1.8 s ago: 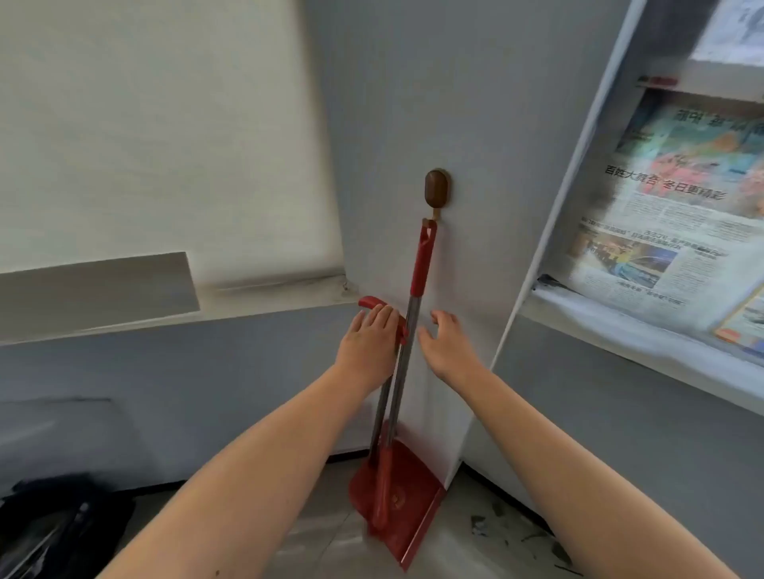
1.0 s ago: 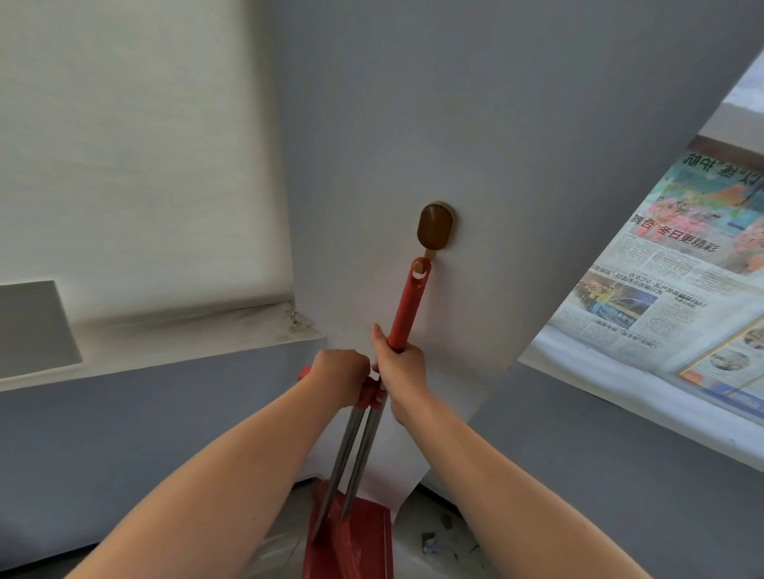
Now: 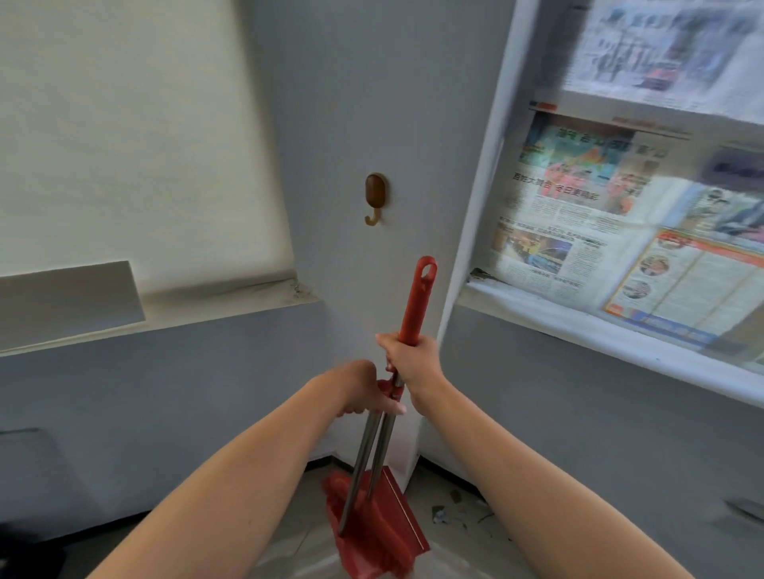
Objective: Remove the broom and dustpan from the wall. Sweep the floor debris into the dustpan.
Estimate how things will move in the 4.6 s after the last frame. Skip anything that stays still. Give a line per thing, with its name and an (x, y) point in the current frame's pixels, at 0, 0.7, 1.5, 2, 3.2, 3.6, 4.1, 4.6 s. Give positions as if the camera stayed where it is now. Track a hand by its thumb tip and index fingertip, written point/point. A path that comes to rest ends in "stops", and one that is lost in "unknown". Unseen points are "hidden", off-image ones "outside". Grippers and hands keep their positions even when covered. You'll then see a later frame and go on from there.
red broom with metal shaft: (389, 418) outside outside outside outside outside outside outside
red long-handled dustpan: (370, 507) outside outside outside outside outside outside outside
left hand: (404, 411)/(373, 405) outside outside outside outside outside outside outside
right hand: (379, 336)/(388, 346) (621, 506)/(671, 534) outside outside outside outside outside outside

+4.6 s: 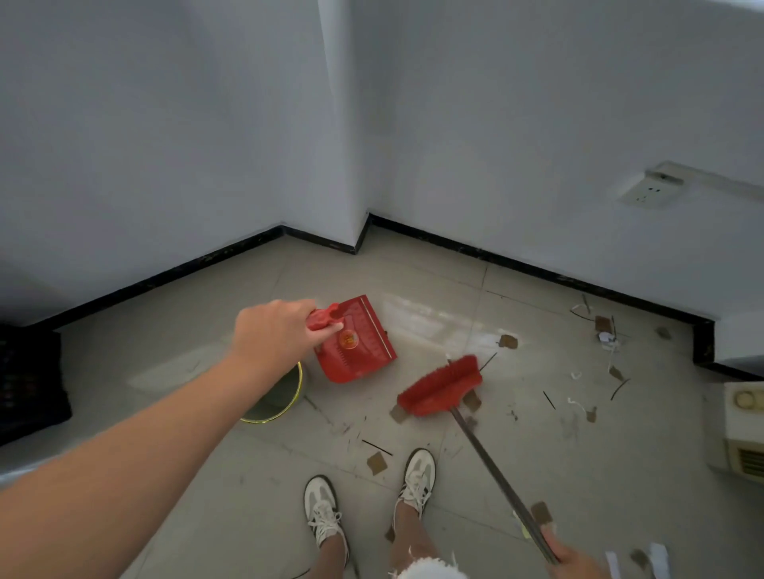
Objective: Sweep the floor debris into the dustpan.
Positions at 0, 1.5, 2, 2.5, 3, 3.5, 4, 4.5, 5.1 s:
red broom with metal shaft: (475, 444) (514, 484) (713, 433) outside (682, 386) (630, 477) (721, 384) (659, 357) (524, 517)
red long-handled dustpan: (351, 340) (352, 367) (581, 379) (691, 332) (688, 330) (567, 349) (586, 324) (589, 320) (463, 387)
pile of paper and cardboard scraps: (448, 406) (457, 449) (464, 424) (464, 424) (464, 424) (497, 419) (529, 415) (529, 415) (470, 446)
left hand: (344, 327)/(298, 332) (361, 334)/(310, 330) (581, 363)/(550, 346) (682, 340)/(661, 323) (668, 339)/(630, 329) (567, 340)/(533, 322) (571, 314)/(528, 306) (568, 308)/(522, 305) (458, 384)/(423, 376)
right hand: (532, 550)/(544, 542) outside (734, 534)/(733, 507) outside (685, 445)/(675, 436) outside/(644, 542) (732, 466)/(730, 469) (649, 424)/(643, 423) outside

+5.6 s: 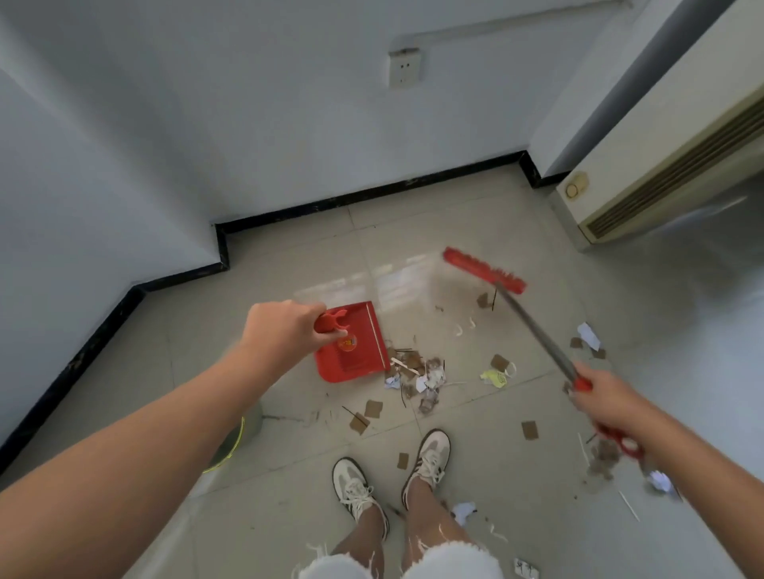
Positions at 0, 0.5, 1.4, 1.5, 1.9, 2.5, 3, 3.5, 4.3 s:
red broom with metal shaft: (534, 328) (533, 344) (637, 355) (665, 351) (731, 384) (611, 441) (538, 484) outside outside
red long-handled dustpan: (350, 341) (408, 324) (451, 314) (473, 307) (605, 308) (612, 329) (499, 346) (684, 501) outside
left hand: (348, 334)/(310, 332) (381, 323)/(344, 323) (421, 296)/(382, 296) (456, 295)/(420, 293) (601, 296)/(564, 285) (604, 291)/(565, 281) (495, 322)/(457, 310) (671, 476)/(633, 448) outside
right hand: (580, 394)/(561, 378) (563, 409)/(551, 401) (672, 427)/(651, 395) (704, 421)/(685, 397) (751, 433)/(739, 430) (619, 518)/(601, 499) outside/(530, 538) outside outside

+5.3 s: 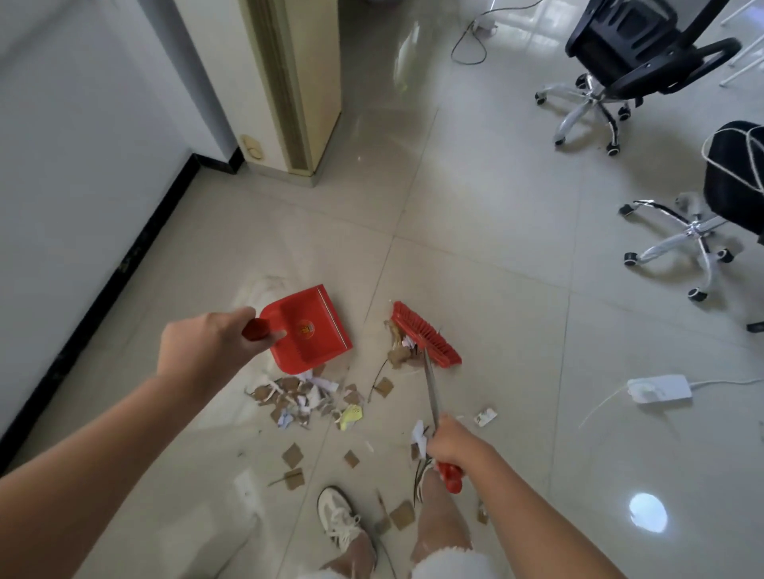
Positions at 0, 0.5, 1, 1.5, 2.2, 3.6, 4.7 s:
red broom with metal shaft: (431, 382) (439, 436) (572, 480) (418, 495) outside (582, 406) (454, 530)
red long-handled dustpan: (304, 330) (259, 392) (375, 380) (365, 399) (341, 394) (377, 373) outside
left hand: (282, 335)/(231, 350) (236, 386)/(183, 405) (335, 377)/(281, 384) (331, 386)/(285, 388) (304, 380)/(254, 383) (312, 379)/(254, 405) outside
right hand: (434, 454)/(434, 445) (490, 510)/(474, 485) (582, 547)/(578, 539) (413, 576)/(407, 571) outside (605, 459)/(606, 457) (508, 508)/(509, 507)

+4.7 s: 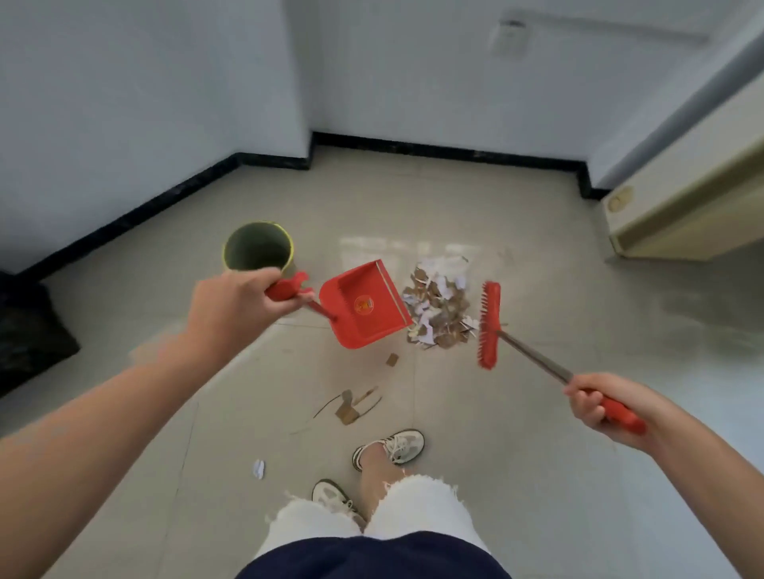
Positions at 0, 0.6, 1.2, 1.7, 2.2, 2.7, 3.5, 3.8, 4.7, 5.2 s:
red broom with metal shaft: (535, 356) (335, 278) (416, 292) (409, 333) (242, 557) (322, 451) (480, 281) (507, 234) (501, 257) (563, 220)
red long-handled dustpan: (361, 304) (232, 359) (267, 334) (212, 432) outside outside (324, 378) (400, 320) (401, 268) (407, 232)
pile of paper and cardboard scraps: (438, 307) (438, 307) (438, 307) (438, 307) (438, 307) (438, 307) (449, 311) (478, 288) (449, 296) (442, 303)
left hand: (313, 301)/(263, 307) (183, 401)/(141, 440) (221, 368)/(187, 414) (126, 487)/(80, 549) outside outside (309, 412)/(279, 456) (372, 339)/(342, 372) (390, 271)/(361, 280) (397, 233)/(363, 246)
right hand: (567, 391)/(579, 383) (372, 295)/(388, 293) (489, 304)/(490, 300) (506, 338)/(533, 334) (324, 517)/(340, 496) (412, 393)/(397, 397) (583, 277)/(608, 279) (580, 266)/(594, 267) (566, 286)/(566, 279) (609, 248)/(607, 256)

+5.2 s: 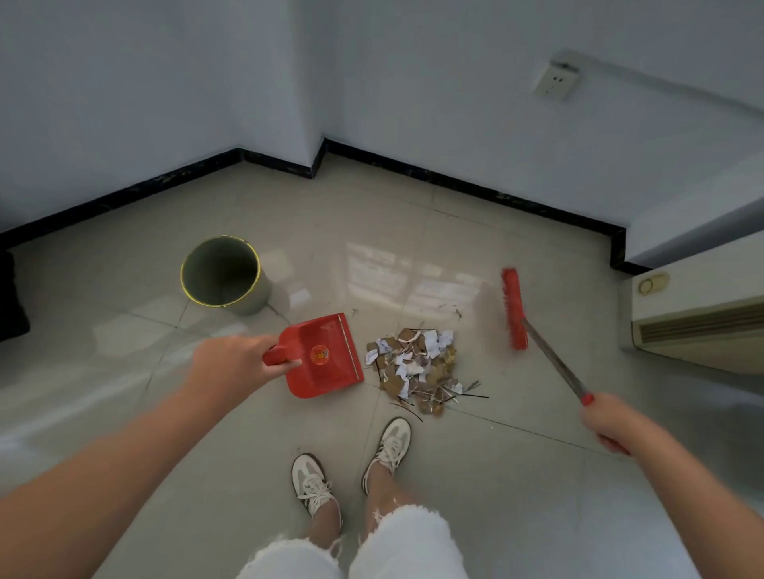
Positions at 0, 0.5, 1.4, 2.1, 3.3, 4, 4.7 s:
red broom with metal shaft: (549, 352) (508, 372) (479, 413) (423, 397) (480, 363) (434, 357) (411, 361)
red long-handled dustpan: (320, 355) (353, 342) (329, 331) (227, 294) (297, 321) (340, 308) (324, 313)
pile of paper and cardboard scraps: (414, 369) (414, 369) (414, 369) (414, 369) (414, 369) (411, 357) (372, 364)
left hand: (302, 359)/(256, 365) (324, 339)/(280, 344) (302, 332)/(267, 324) (202, 293)/(156, 291) (287, 319)/(247, 304) (344, 306)/(314, 299) (317, 307)/(281, 294)
right hand: (596, 412)/(591, 423) (534, 433)/(532, 439) (485, 464)/(485, 458) (454, 480)/(439, 458) (527, 431)/(515, 399) (450, 408)/(446, 412) (456, 436)/(440, 411)

